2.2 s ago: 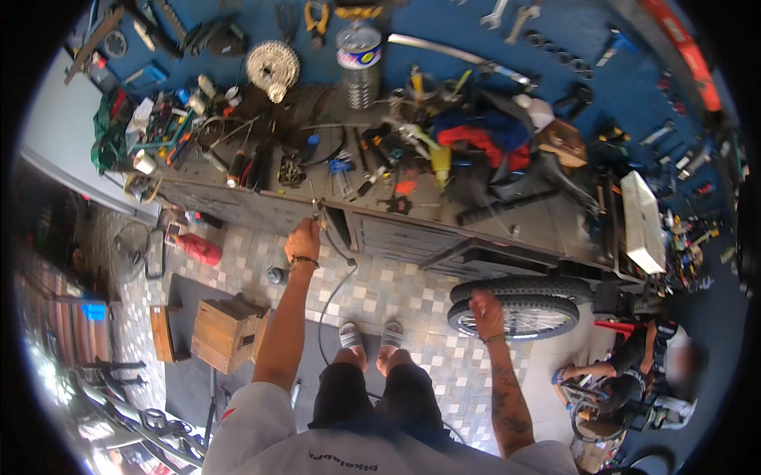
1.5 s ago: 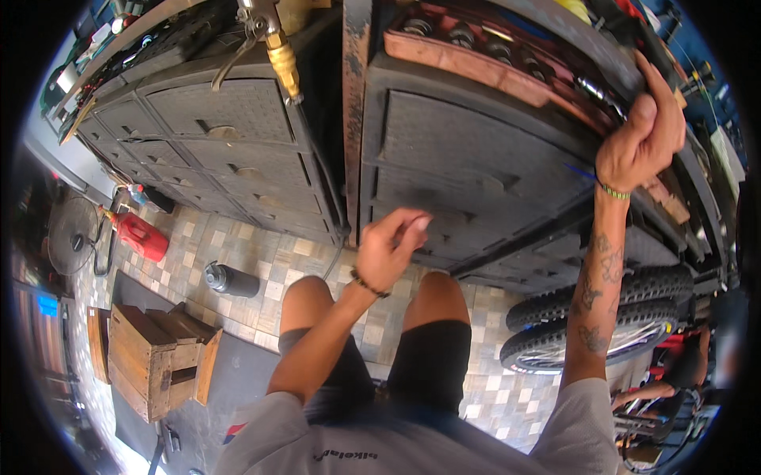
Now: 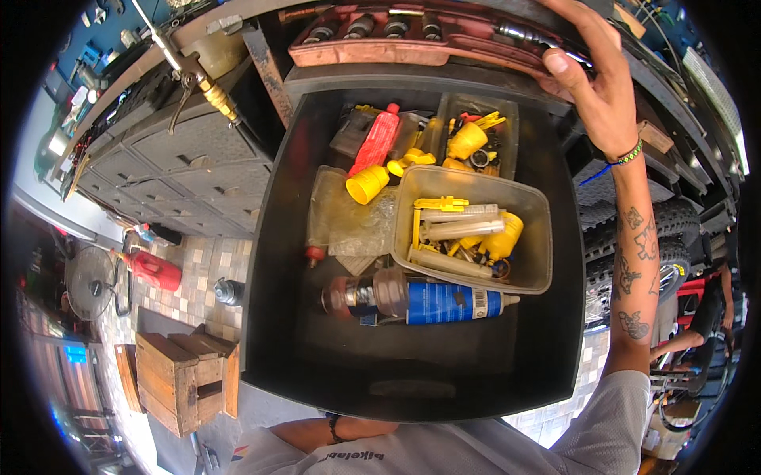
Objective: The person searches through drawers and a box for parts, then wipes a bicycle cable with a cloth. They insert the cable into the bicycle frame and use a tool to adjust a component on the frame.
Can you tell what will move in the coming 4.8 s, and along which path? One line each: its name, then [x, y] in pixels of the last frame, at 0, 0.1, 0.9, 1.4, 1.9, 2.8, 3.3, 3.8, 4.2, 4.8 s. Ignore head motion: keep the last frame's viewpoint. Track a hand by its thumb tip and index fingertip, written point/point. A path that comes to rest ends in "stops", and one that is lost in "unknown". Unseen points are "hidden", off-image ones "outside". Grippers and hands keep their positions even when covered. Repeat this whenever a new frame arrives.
large clear tub of syringes: [472, 229] [472, 229] [474, 243] [464, 286] [467, 272] stops
small clear tub of yellow funnels and fittings: [478, 138] [478, 138] [478, 138] [478, 138] [478, 138] [477, 147] [477, 150] [442, 157] [488, 152] [481, 144]
left hand: [418, 371]/[426, 364] [418, 384]/[424, 373] [424, 329]/[424, 316] [426, 364]/[433, 337] [394, 173]/[421, 153] [422, 181]/[429, 171] [423, 196]/[424, 180] [365, 217]/[363, 207] [415, 187]/[431, 168] [411, 385]/[410, 372]
right hand: [534, 54]/outside [527, 56]/outside [504, 38]/outside [499, 34]/outside [508, 32]/outside [500, 43]/outside [504, 40]/outside [506, 40]/outside [503, 42]/outside [523, 51]/[541, 1]

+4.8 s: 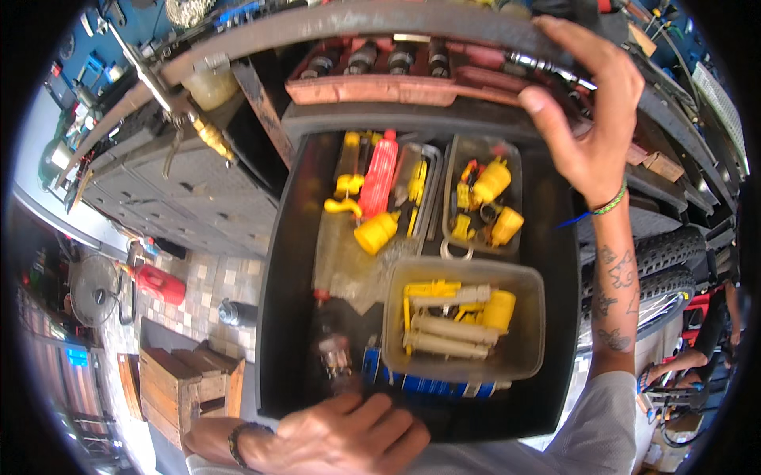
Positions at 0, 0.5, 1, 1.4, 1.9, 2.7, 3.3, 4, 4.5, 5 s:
dark gray plastic drawer with bleed kit supplies: [419, 285] [439, 205] [421, 162] stops
dark gray plastic drawer with yellow brush: hidden hidden [413, 219] [419, 208] [417, 238] stops
round plastic cup of small metal parts: [212, 87] [212, 87] [212, 87] [212, 87] hidden hidden [146, 128] [282, 370] [273, 376] [273, 376]
flat black tool case: hidden hidden [129, 141] [129, 141] [129, 141] [129, 141] [129, 141] [129, 141] [129, 141] [132, 124]
left hand: [406, 428]/[405, 417] [437, 224]/[433, 179] [426, 190]/[433, 203] [418, 190]/[425, 200] [422, 235]/[433, 242] [225, 68]/[200, 70] [157, 127]/[148, 111] [301, 370]/[278, 376] [168, 229]/[148, 221] [139, 119]/[124, 119]
right hand: [532, 89]/[554, 31] [598, 73]/[558, 19] [554, 52]/[539, 14] [554, 38]/[537, 7] [559, 20]/outside [540, 59]/[557, 24] [520, 56]/[542, 13] [565, 57]/[580, 24] [550, 55]/[571, 25] [541, 49]/[564, 19]

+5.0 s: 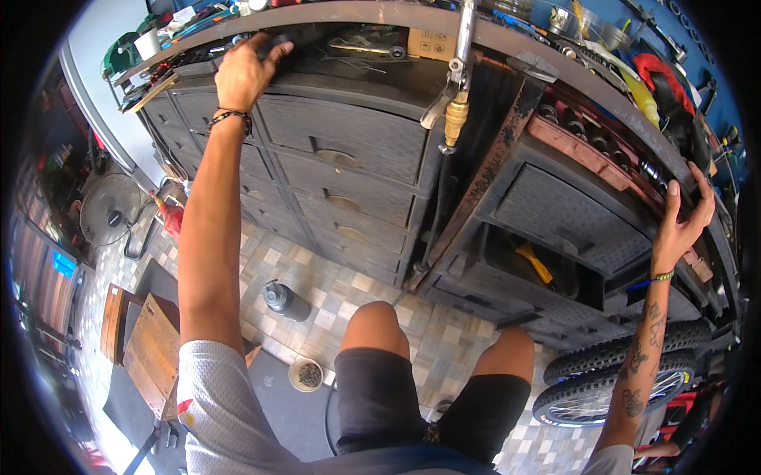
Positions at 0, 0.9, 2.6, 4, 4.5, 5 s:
flat black tool case: [279, 45] [262, 53] stops
brown cardboard rear hub box: [432, 44] [432, 44] hidden [145, 358] [148, 341] [148, 341]
left hand: [292, 44]/[265, 36] [377, 50]/[361, 34] [289, 78]/[274, 87] [169, 380]/[143, 394] [331, 76]/[321, 60] [326, 60]/[314, 53]
right hand: [676, 180]/[693, 166] [672, 174]/[693, 165] [682, 163]/[697, 161] [676, 172]/[680, 149] [667, 172]/[689, 163] [666, 182]/[696, 173]

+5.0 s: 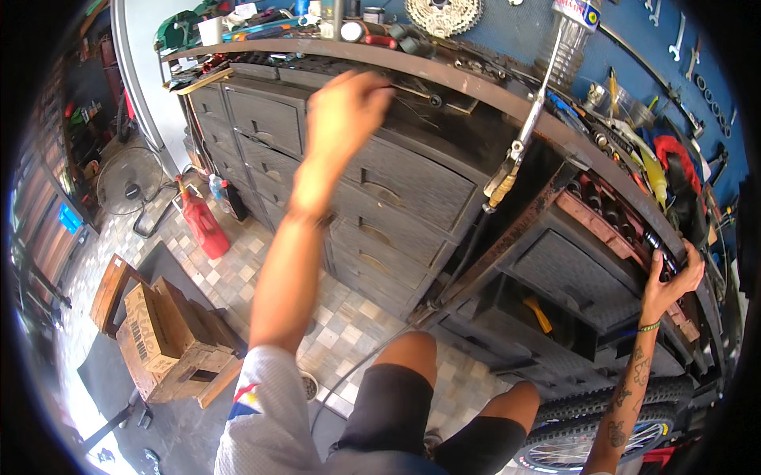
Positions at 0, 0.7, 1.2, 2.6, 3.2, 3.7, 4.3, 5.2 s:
brown cardboard rear hub box: [147, 327] [151, 325] [422, 353] [365, 394] [394, 384] [389, 388] [395, 379] [404, 385]
black axle rod with lever: hidden hidden hidden hidden [388, 382] [377, 357] [381, 373] [141, 342]
left hand: [370, 97]/[358, 87] [166, 337]/[133, 329] [418, 393]/[377, 347] [341, 392]/[347, 380] [379, 373]/[387, 360] [388, 393]/[392, 381] [406, 422]/[400, 414] [145, 359]/[146, 352]
right hand: [657, 241]/[686, 233] [655, 240]/[682, 227] [419, 394]/[416, 360] [399, 371]/[398, 359] [414, 377]/[398, 370] [409, 434]/[439, 384] [430, 424]/[445, 379] [436, 430]/[447, 380]

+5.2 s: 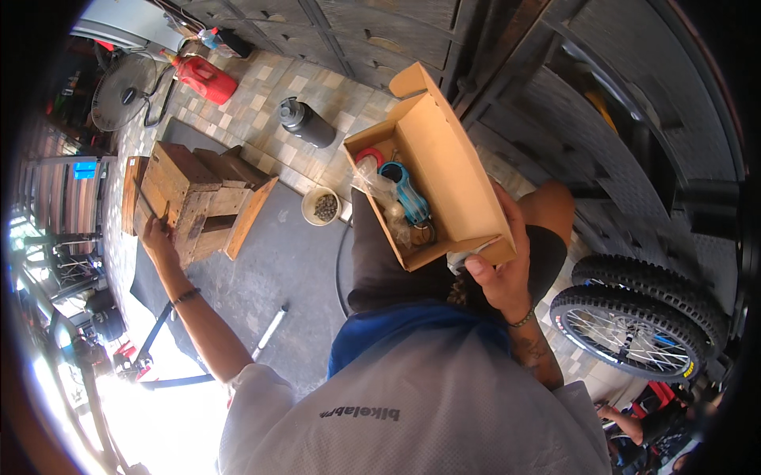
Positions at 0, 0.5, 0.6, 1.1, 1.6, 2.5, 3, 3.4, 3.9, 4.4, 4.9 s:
brown cardboard rear hub box: [426, 178] [423, 177] [422, 175] [418, 176] [399, 197] [390, 202] [383, 209] [379, 215] [371, 243] [397, 228] [397, 221]
black axle rod with lever: [149, 204] [145, 211] [147, 220] stops
left hand: [156, 221]/[158, 213] [167, 196]/[161, 194] [235, 178]/[232, 164] [382, 221]/[384, 213] [395, 268]/[398, 241] [283, 154]/[315, 134] [266, 184]/[303, 161] [262, 192]/[309, 150] [257, 212]/[314, 193] [337, 245]/[325, 231] [332, 243]/[322, 230]
right hand: [467, 259]/[491, 183] [452, 266]/[485, 188] [450, 265]/[484, 186] [451, 278]/[480, 191] [444, 287]/[465, 199] [453, 299]/[474, 189] [471, 296]/[454, 193] [469, 301]/[451, 204] [424, 311]/[431, 243] [459, 269]/[469, 243] [449, 260]/[458, 243]

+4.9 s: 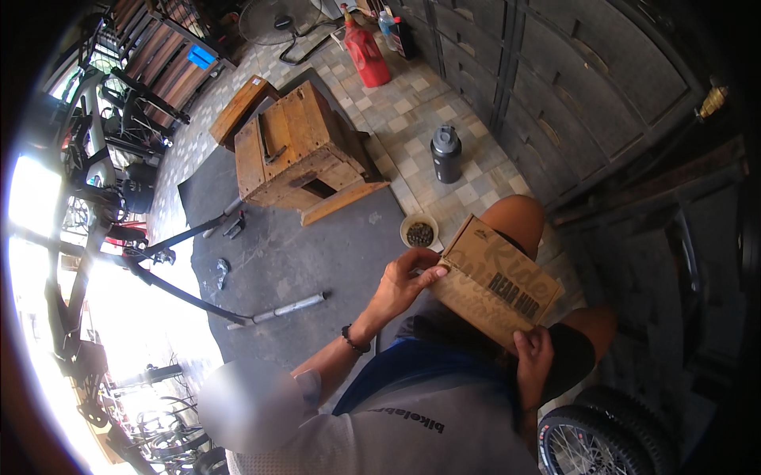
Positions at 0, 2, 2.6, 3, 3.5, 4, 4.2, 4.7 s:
brown cardboard rear hub box: [497, 283] [307, 112] [307, 112] hidden hidden hidden hidden hidden
left hand: [444, 272]/[436, 255] [285, 147]/[275, 143] [487, 292]/[488, 270] unknown

